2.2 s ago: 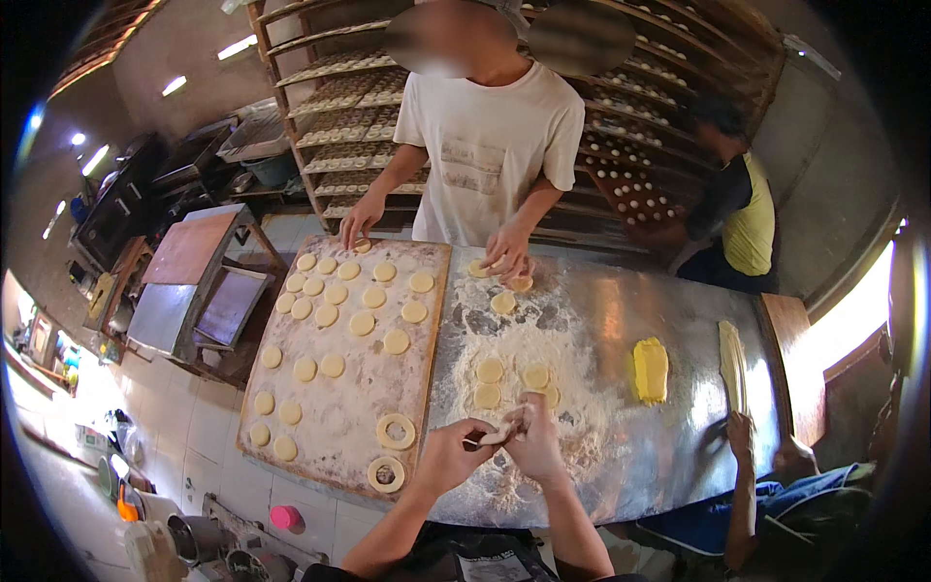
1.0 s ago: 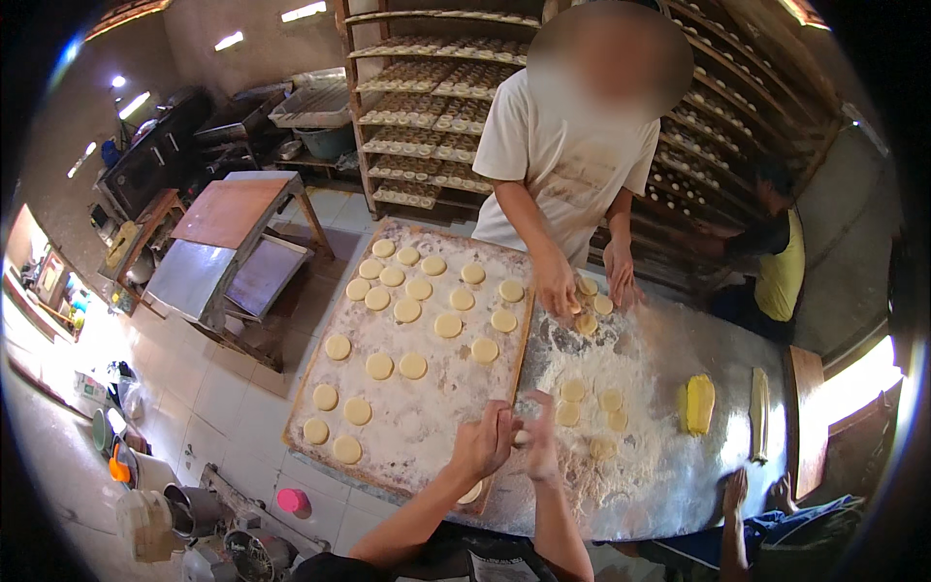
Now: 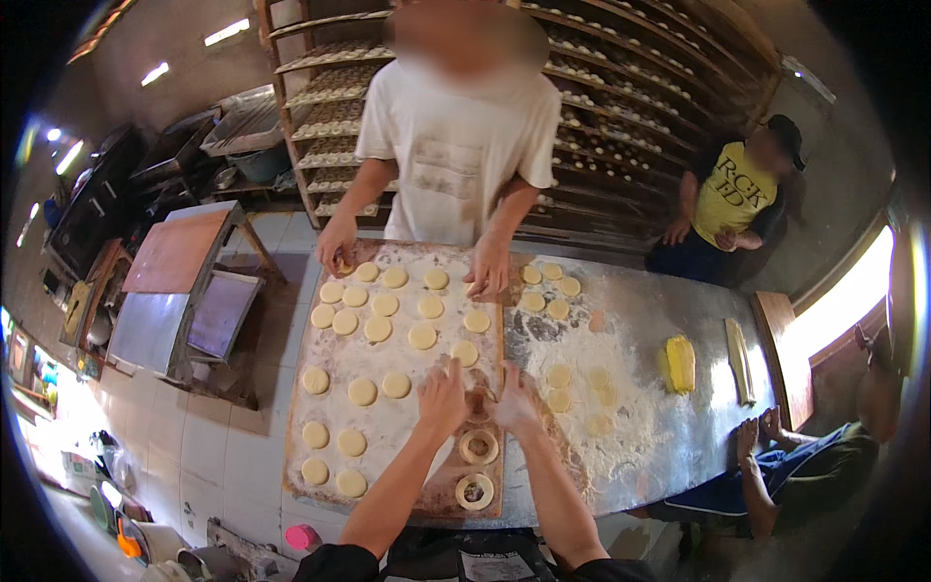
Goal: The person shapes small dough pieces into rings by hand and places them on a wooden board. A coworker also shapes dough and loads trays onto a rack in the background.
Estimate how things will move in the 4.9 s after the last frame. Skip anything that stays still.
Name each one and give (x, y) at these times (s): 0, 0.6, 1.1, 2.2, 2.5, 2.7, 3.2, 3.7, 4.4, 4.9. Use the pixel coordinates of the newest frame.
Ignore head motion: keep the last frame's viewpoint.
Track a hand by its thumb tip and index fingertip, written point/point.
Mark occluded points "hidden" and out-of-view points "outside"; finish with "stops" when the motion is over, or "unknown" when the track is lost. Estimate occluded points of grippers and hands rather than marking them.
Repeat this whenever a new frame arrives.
dough piece: (599, 425) (591, 435) (620, 441) (468, 485) (445, 488) (431, 482) (422, 477) (430, 492) stops
dough piece: (559, 400) (559, 400) (559, 400) (559, 400) (559, 400) (559, 400) (559, 400) (559, 400) (579, 430) (557, 444)
left hand: (468, 391)/(451, 361) (570, 436)/(563, 425) (604, 448)/(598, 434) (467, 468)/(465, 464) (437, 467)/(438, 462) (432, 462)/(429, 454) (425, 475)/(395, 444) (432, 476)/(401, 448) (581, 439)/(569, 428) (548, 446)/(536, 419)
right hand: (483, 396)/(512, 362) (594, 431)/(597, 422) (606, 427)/(618, 398) (483, 455)/(465, 436) (450, 466)/(443, 437) (441, 463)/(434, 438) (444, 476)/(448, 434) (507, 438)/(517, 413) (579, 425)/(582, 394) (578, 415)/(554, 407)

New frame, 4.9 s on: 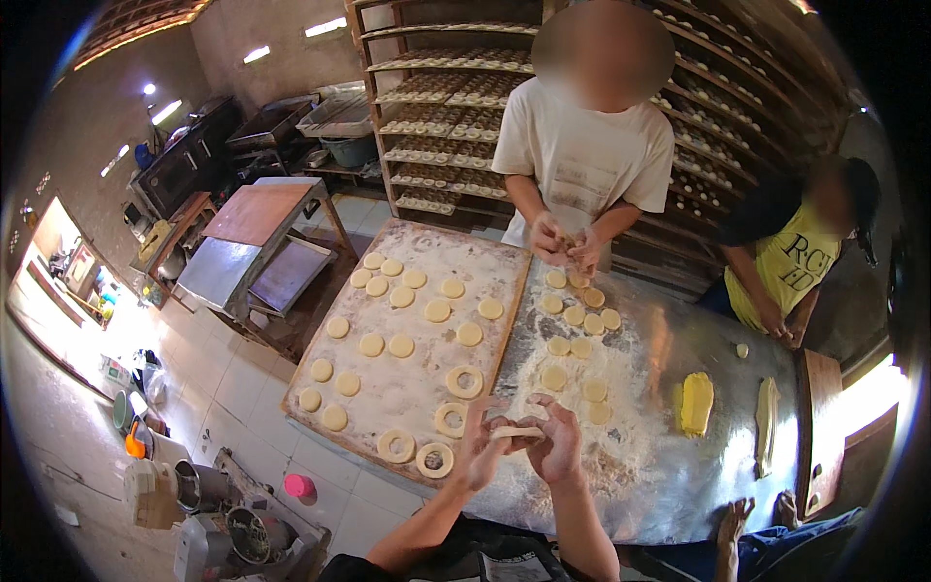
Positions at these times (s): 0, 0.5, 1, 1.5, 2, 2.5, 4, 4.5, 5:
dough piece: (516, 432) (440, 414) (410, 392) (416, 401) (413, 408) stops
dough piece: (400, 345) (400, 345) (400, 345) (400, 345) (400, 345) (397, 353) (504, 429) (445, 418) (420, 395)
dough piece: (371, 343) (371, 343) (371, 343) (371, 343) (371, 343) (377, 348) hidden (544, 437) (544, 437)
left hand: (507, 431)/(502, 401) (445, 410)/(440, 399) (420, 385)/(423, 385) (430, 370)/(422, 356) (422, 409)/(413, 373) (391, 360)/(386, 349) (495, 429)/(498, 401) (446, 414)/(448, 396) (425, 392)/(427, 381)
right hand: (548, 411)/(531, 399) (452, 407)/(462, 384) (428, 387)/(440, 367) (442, 375)/(468, 363) (430, 417)/(451, 378) (401, 364)/(413, 353) (531, 432)/(523, 405) (480, 406)/(452, 383) (415, 391)/(437, 369)

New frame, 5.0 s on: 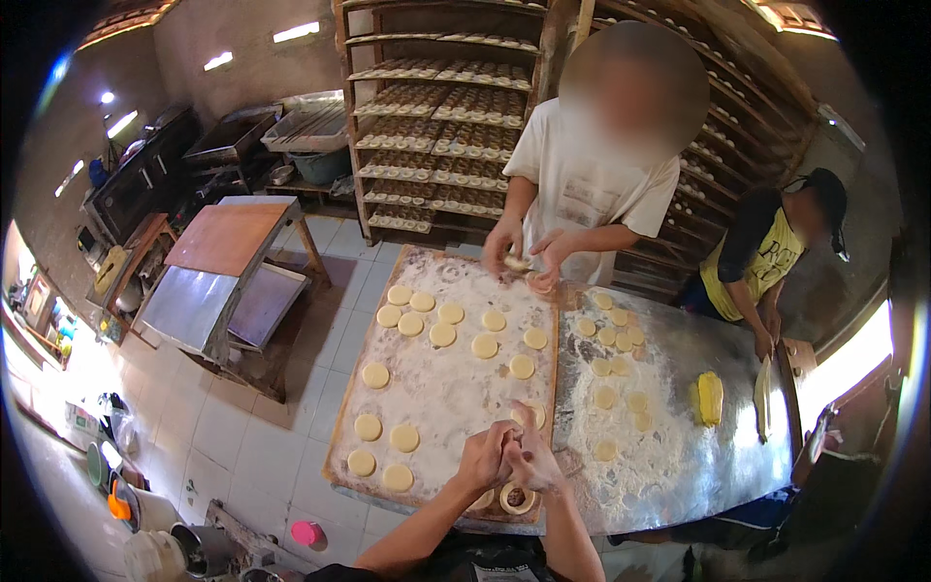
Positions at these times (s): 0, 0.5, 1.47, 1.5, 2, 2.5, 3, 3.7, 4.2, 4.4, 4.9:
dough piece: (515, 441) (507, 392) (490, 409) stops
dough piece: (397, 477) (397, 477) (401, 481) (401, 480) (544, 477) (651, 464) (663, 458) (607, 467) (530, 484) (488, 477) (469, 476)
dough piece: (361, 463) (361, 463) (357, 462) (355, 464) (460, 477) (564, 475) (646, 463) (640, 465) stops
left hand: (509, 436)/(511, 424) (506, 395)/(506, 386) (381, 463)/(366, 448) (372, 468)/(357, 455) (383, 452)/(377, 441) (391, 453)/(391, 442) (645, 460)/(641, 442) (595, 472)/(604, 449) (508, 467)/(502, 460) (473, 463)/(474, 463) (444, 457)/(445, 457)
right hand: (505, 438)/(512, 409) (517, 392)/(509, 379) (423, 479)/(425, 461) (410, 489)/(412, 473) (545, 483)/(545, 463) (648, 465)/(653, 456) (656, 458)/(663, 446) (629, 459)/(613, 443) (559, 460)/(518, 431) (480, 495)/(473, 470) (469, 450)/(462, 429)

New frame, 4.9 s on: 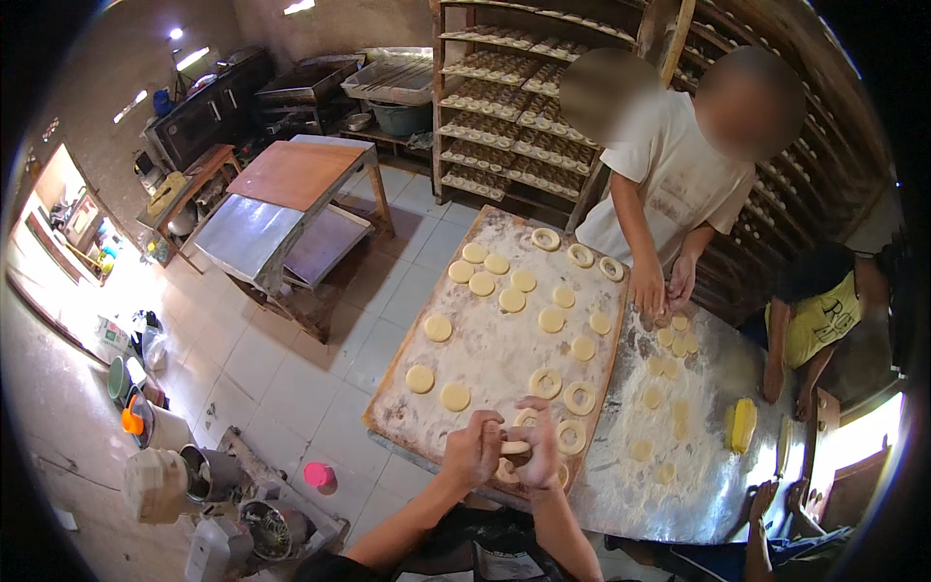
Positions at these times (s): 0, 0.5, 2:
dough piece: (515, 447) (468, 456) (468, 456)
left hand: (494, 423)/(495, 423) (438, 405)/(418, 380) (655, 477)/(656, 459)
right hand: (522, 420)/(517, 398) (496, 427)/(526, 394) (653, 461)/(670, 441)

